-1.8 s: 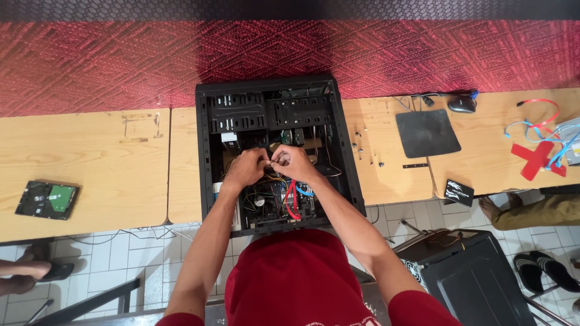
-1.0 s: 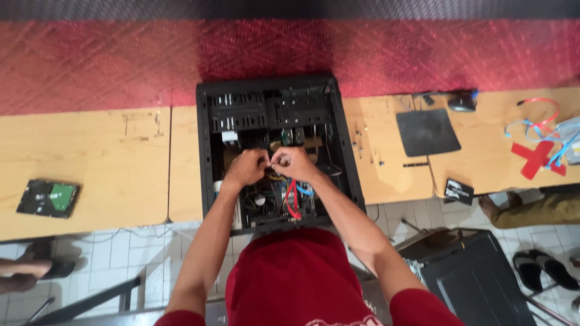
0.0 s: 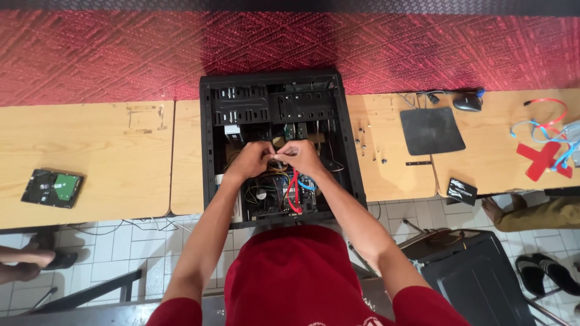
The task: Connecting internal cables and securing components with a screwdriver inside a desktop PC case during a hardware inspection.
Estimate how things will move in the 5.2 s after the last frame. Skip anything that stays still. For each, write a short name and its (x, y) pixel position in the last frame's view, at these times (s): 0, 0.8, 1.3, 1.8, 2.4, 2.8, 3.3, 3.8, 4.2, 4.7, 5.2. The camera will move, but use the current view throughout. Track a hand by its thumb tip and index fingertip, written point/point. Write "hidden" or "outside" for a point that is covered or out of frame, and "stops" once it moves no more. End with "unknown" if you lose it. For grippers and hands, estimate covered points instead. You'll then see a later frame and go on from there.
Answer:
left hand: (274, 157)/(274, 157) (279, 154)/(280, 150) (276, 153)/(277, 143) (275, 153)/(278, 145) (269, 143)/(270, 143) (276, 146)/(276, 142) (278, 152)/(279, 143) (278, 155)/(279, 146) (276, 151)/(278, 151) (282, 154)/(281, 146) (278, 153)/(278, 146)
right hand: (276, 159)/(276, 152) (279, 153)/(278, 149) (276, 148)/(275, 146) (277, 149)/(277, 154) (279, 149)/(278, 146) (278, 146)/(279, 146) (276, 148)/(276, 148) (274, 148)/(276, 149) (277, 152)/(276, 152) (273, 148)/(275, 148) (272, 143)/(275, 146)

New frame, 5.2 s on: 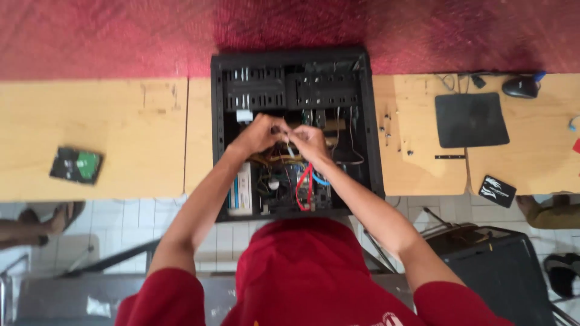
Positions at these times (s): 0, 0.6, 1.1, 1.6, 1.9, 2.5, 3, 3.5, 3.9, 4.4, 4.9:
yellow and black power cable bundle: (285, 148) (275, 149) (274, 145) (275, 152) (260, 149) (266, 158) (253, 158) (265, 158) (286, 156) (292, 151) (301, 148)
left hand: (291, 144)/(291, 136) (277, 131)/(278, 131) (272, 149)/(273, 145) (284, 158)/(283, 140) (286, 157)/(285, 144) (272, 145)/(265, 140) (260, 140)/(256, 139) (264, 132)/(255, 134) (293, 154)/(295, 150) (286, 153)/(292, 141) (297, 147)/(300, 137)
right hand: (286, 132)/(289, 135) (288, 138)/(285, 130) (289, 137)/(283, 134) (289, 141)/(282, 131) (274, 129)/(268, 117) (264, 147)/(260, 142) (253, 154)/(248, 148) (337, 143)/(329, 135) (339, 129)/(333, 124) (357, 130)/(351, 126) (308, 145)/(306, 139)

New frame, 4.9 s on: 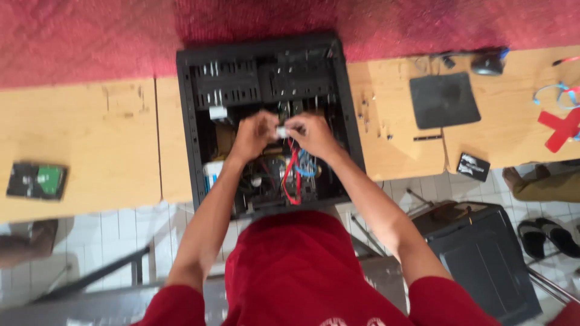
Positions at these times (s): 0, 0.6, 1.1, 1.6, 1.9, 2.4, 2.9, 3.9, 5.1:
yellow and black power cable bundle: (277, 135) (267, 142) (275, 136) (227, 150) stops
red SATA cable: (292, 172) (292, 172) (292, 172) (292, 174) (295, 168) (307, 131) (296, 130) (303, 114) (287, 118)
left hand: (277, 135)/(278, 125) (281, 132)/(283, 131) (281, 132)/(284, 126) (294, 160)/(286, 151) (294, 172)/(293, 152) (301, 154)/(305, 136) (269, 127)/(287, 124) (292, 121)/(287, 129) (281, 125)/(276, 125)
right hand: (287, 132)/(284, 126) (284, 137)/(282, 137) (304, 124)/(296, 115) (310, 188)/(311, 182) (300, 186)/(294, 182) (304, 136)/(301, 131) (308, 127)/(299, 119) (306, 116)/(308, 114) (295, 121)/(297, 119)

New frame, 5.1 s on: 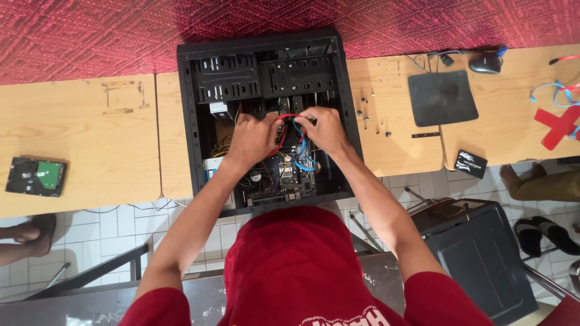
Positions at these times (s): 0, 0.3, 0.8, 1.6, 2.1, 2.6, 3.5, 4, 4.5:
red SATA cable: (286, 117) (288, 118) (272, 125) stops
blue SATA cable: (303, 155) (303, 155) (303, 155) (302, 143) (300, 153) (305, 136) stops
left hand: (281, 124)/(276, 124) (281, 125)/(273, 136) (255, 144)/(253, 126) (304, 164)/(302, 151) (295, 157)/(295, 141) (321, 158)/(331, 139) (329, 205)/(324, 189) (305, 204)/(315, 197) (306, 205)/(317, 196)
right hand: (295, 120)/(296, 118) (298, 118)/(301, 116) (313, 139)/(308, 135) (308, 135)/(308, 138) (313, 154)/(311, 152) (356, 176)/(346, 166) (426, 114)/(428, 114) (421, 110)/(425, 111) (361, 111)/(367, 102)

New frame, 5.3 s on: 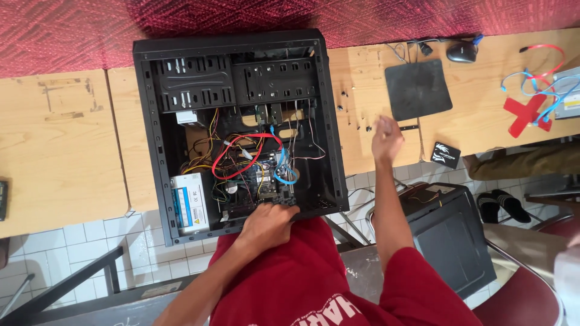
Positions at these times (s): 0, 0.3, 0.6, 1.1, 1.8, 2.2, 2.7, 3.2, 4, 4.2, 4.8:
small screw: (378, 125) (368, 142) (296, 171) (281, 185) hidden hidden hidden hidden hidden hidden hidden
small screw: hidden hidden hidden hidden hidden (351, 88) (242, 107) hidden hidden hidden hidden
left hand: (286, 221)/(297, 212) (303, 218)/(308, 204) (294, 174)/(304, 169) (279, 195)/(281, 180) (229, 128)/(244, 125) (242, 127)/(245, 122) (243, 119)/(247, 109) (196, 116)/(192, 107) (143, 136)/(136, 129) stops
right hand: (380, 119)/(380, 115) (370, 138)/(371, 132) (293, 178)/(298, 177) (284, 188)/(276, 181) (347, 83)/(345, 75) (348, 88)/(347, 84) (240, 107)/(241, 96) (265, 115)/(254, 84) (324, 133)/(342, 115) (321, 136)/(333, 116) (325, 141)/(337, 111)

